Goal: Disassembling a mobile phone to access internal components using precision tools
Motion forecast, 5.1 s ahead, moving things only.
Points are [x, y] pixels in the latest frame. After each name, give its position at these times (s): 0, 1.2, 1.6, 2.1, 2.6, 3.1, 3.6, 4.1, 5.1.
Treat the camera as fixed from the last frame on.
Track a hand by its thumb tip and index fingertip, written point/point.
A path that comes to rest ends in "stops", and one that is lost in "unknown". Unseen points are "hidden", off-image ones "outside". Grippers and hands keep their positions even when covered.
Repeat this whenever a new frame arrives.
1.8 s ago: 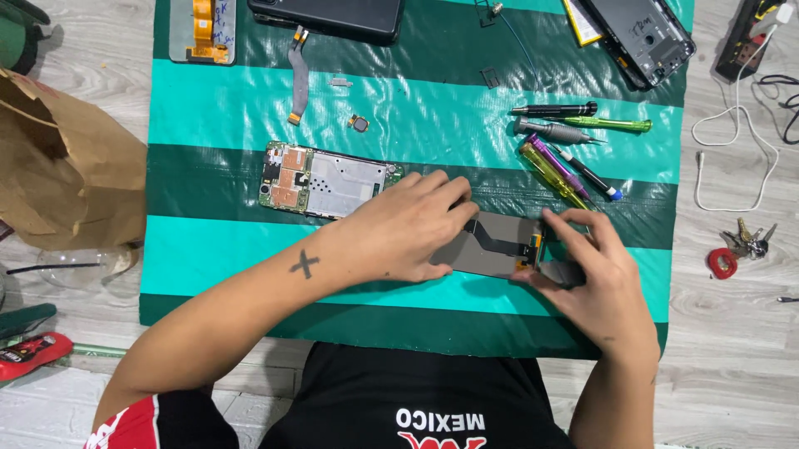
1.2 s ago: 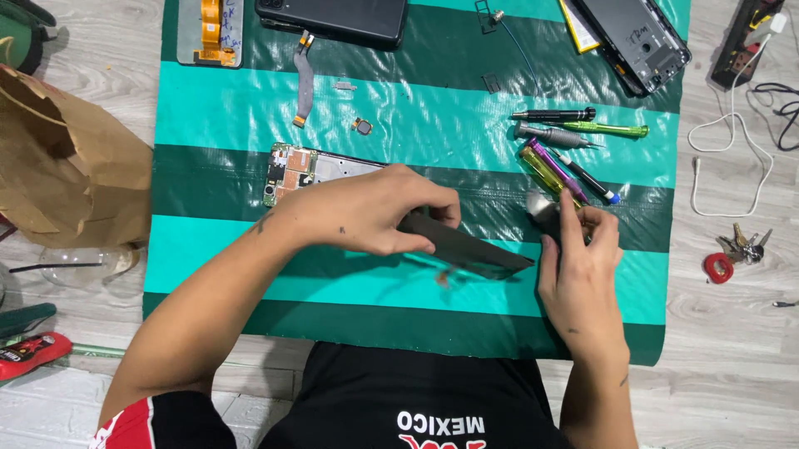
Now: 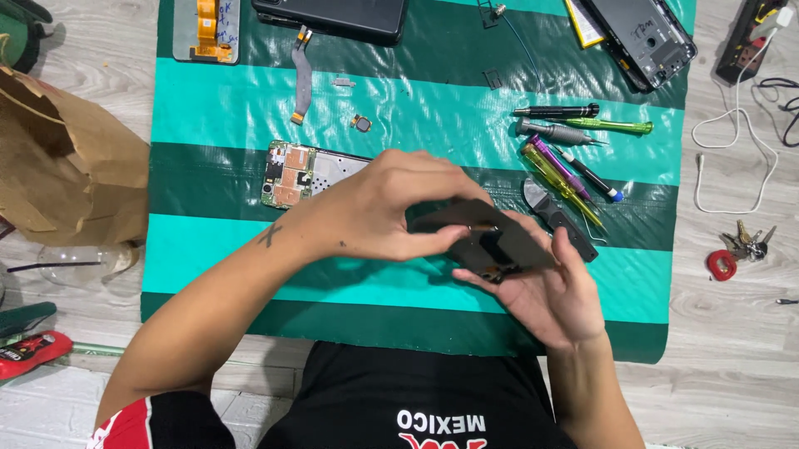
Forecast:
phone display panel with flex cable: [484, 237] [615, 220] [611, 219] [630, 231] [595, 247] [581, 280] [565, 287] [455, 241] [457, 256]
left hand: [469, 225]/[491, 212] [461, 230]/[465, 243] [409, 190]/[495, 175] [435, 137]/[472, 131] [484, 228]/[486, 206] [484, 228]/[481, 217] [484, 228]/[480, 221] [454, 252]/[456, 238] [462, 185]/[497, 223]
right hand: [563, 228]/[498, 211] [629, 239]/[727, 208] [626, 246]/[730, 212] [583, 264]/[678, 199] [530, 263]/[636, 209] [523, 269]/[627, 256] [520, 264]/[652, 267] [541, 258]/[547, 246] [506, 294]/[500, 262]

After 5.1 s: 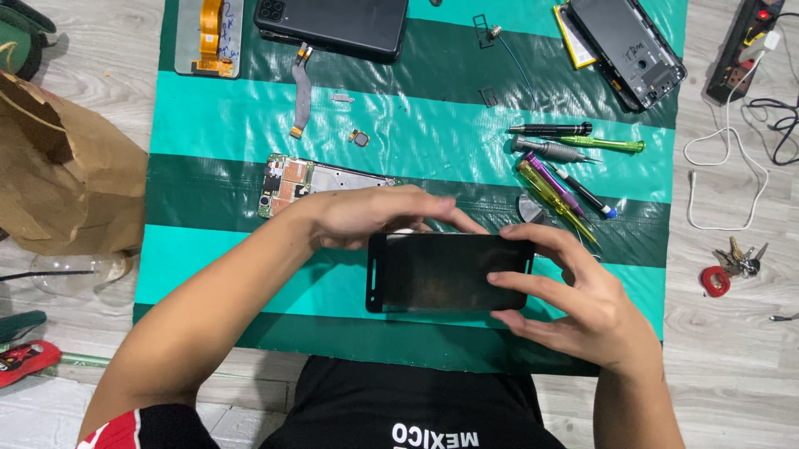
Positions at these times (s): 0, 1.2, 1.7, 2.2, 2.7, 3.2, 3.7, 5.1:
phone display panel with flex cable: [449, 272] [464, 231] [459, 227] [458, 234] [425, 172] [186, 5] [211, 24] [202, 72]
phone frame with circuit board: [322, 185] [322, 185] [322, 185] [322, 185] [322, 185] [322, 185] [322, 185] [435, 266]
black-handled pry blade: [534, 212] [534, 212] [534, 212] [536, 219] [537, 227] [538, 234] [538, 236] [563, 226]
left hand: [454, 202]/[489, 239] [423, 243]/[462, 220] [431, 230]/[445, 186] [424, 259]/[475, 173] [378, 200]/[426, 99] [207, 26]/outside [236, 35]/[173, 8] [396, 236]/[448, 209]
right hand: [498, 310]/[492, 279] [503, 263]/[493, 257] [496, 257]/[492, 249] [479, 277]/[488, 223] [507, 254]/[523, 211] [528, 238]/[530, 203] [527, 238]/[530, 207] [558, 235]/[564, 196]

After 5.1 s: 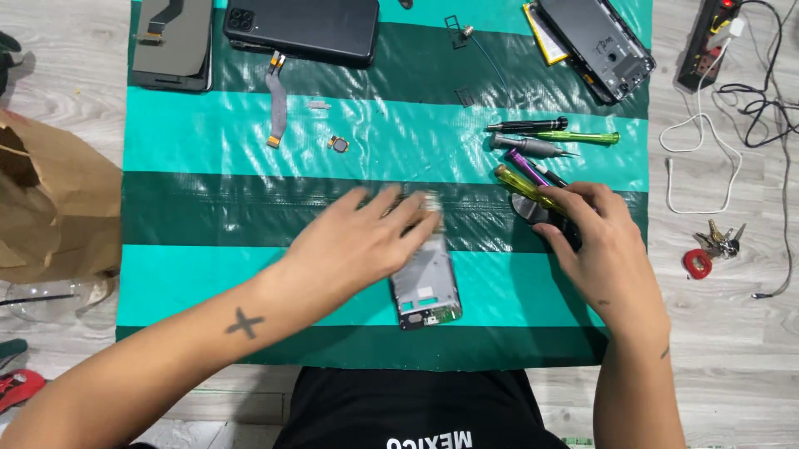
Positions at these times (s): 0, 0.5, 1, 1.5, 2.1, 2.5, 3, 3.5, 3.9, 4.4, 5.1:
phone frame with circuit board: [422, 264] [431, 247] [406, 239] [407, 256] [402, 262] stops
black screwdriver with blue cap: [557, 183] [557, 183] [564, 170] [529, 207] [455, 192] [439, 196] [420, 215] [411, 209] [403, 204] [426, 196] [414, 206]
black-handled pry blade: [544, 217] [534, 205] stops
left hand: [382, 237]/[431, 208] [425, 259]/[435, 198] [410, 237]/[412, 143] [403, 244]/[398, 195] [394, 243]/[398, 204] [394, 241]/[395, 205] [395, 207]/[405, 172] [418, 217]/[443, 193] [437, 223]/[413, 192] [436, 219]/[446, 177] [439, 219]/[422, 202]
right hand: [541, 226]/[545, 188] [549, 207]/[552, 186] [568, 179]/[572, 170] [545, 200]/[528, 171] [438, 206]/[446, 210] [430, 208]/[430, 209] [406, 228]/[419, 210] [428, 210]/[436, 215] [417, 218]/[423, 204] [431, 208]/[444, 201] [415, 227]/[414, 206]

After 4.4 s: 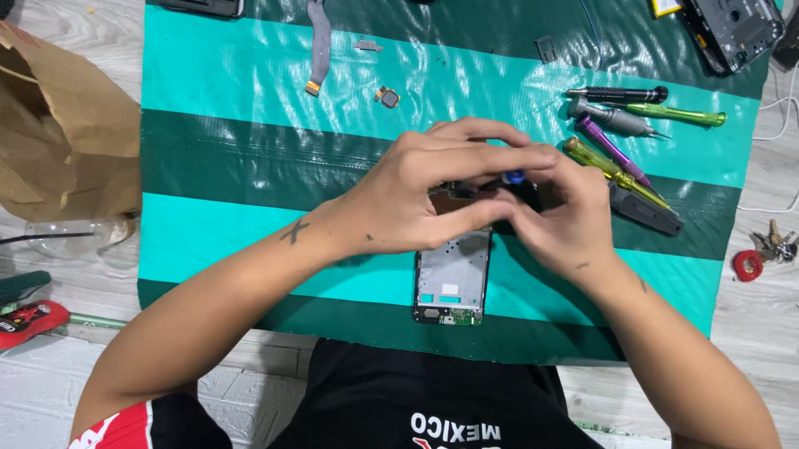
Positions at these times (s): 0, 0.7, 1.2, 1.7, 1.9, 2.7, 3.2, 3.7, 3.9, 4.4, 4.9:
black screwdriver with blue cap: [509, 180] [498, 192] [493, 198] [538, 164] [553, 159] [539, 176] [527, 188] [515, 184] [502, 189] [514, 195] [512, 183]
left hand: [516, 209]/[543, 160] [519, 209]/[503, 187] [528, 243]/[531, 168] [482, 190]/[491, 153] [474, 201]/[476, 174] [468, 157]/[463, 154] [464, 162]/[466, 156] [485, 203]/[474, 179] [472, 204]/[466, 184] stops
right hand: [495, 189]/[512, 182] [480, 212]/[480, 186] [479, 205]/[483, 189] [504, 175]/[503, 165] [518, 172]/[526, 163] [505, 178]/[520, 180] [487, 194]/[515, 184] [512, 190]/[522, 150] [488, 196]/[500, 164] [497, 194]/[506, 179] [490, 187]/[499, 160]

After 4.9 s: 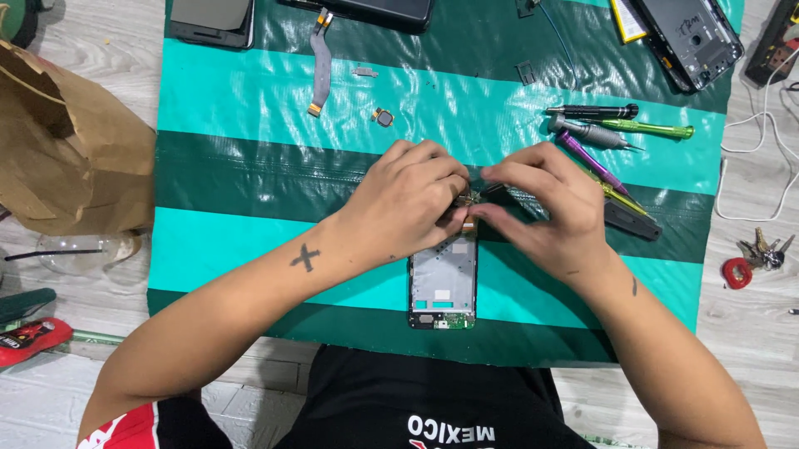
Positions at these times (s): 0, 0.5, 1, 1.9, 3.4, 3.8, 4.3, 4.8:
black screwdriver with blue cap: [494, 190] [499, 190] [543, 179] [510, 181] [509, 198] [452, 152] [655, 71] [659, 75]
small silver metal bracket: [468, 198] [474, 198] [464, 190] [445, 173] [441, 167] [449, 162] [616, 79] [596, 89]
left hand: [463, 211]/[452, 197] [467, 203]/[459, 192] [471, 183]/[459, 193] [438, 172]/[441, 160] [426, 111]/[418, 120] [424, 100]/[423, 105] [547, 72]/[537, 72] [573, 57]/[586, 75]
right hand: [475, 194]/[481, 169] [497, 184]/[490, 173] [539, 165]/[556, 133] [503, 180]/[481, 157] [486, 200]/[479, 175] [449, 168]/[470, 164] [623, 79]/[624, 83] [639, 73]/[634, 64]

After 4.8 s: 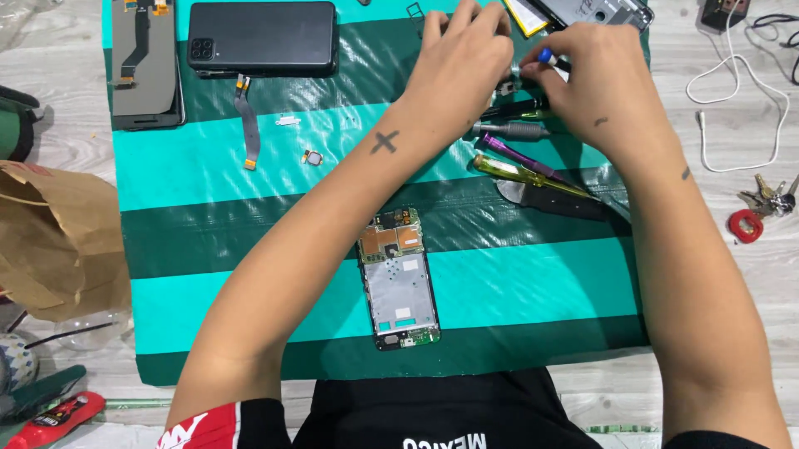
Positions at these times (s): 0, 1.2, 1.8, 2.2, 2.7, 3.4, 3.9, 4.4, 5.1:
phone frame with circuit board: [398, 278] [395, 276] [397, 274] [399, 274] [399, 274] [400, 275] [398, 274] [394, 279] [380, 282]
black screwdriver with blue cap: [554, 64] [383, 195] [371, 197] [378, 194] [376, 182] [376, 183] [392, 190] [377, 188] [377, 188]
left hand: [474, 63]/[488, 78] [376, 279]/[374, 201] [366, 261]/[366, 204] [381, 228]/[367, 210] [385, 225]/[373, 207] [391, 224]/[379, 205] [390, 262]/[360, 203] [389, 265]/[363, 215] [388, 264]/[382, 243]
right hand: [535, 66]/[529, 58] [402, 199]/[411, 215] [400, 193]/[403, 202] [406, 185]/[407, 201] [408, 173]/[415, 191] [405, 174]/[419, 203] [415, 193]/[417, 148] [388, 233]/[382, 211] [400, 252]/[401, 231]

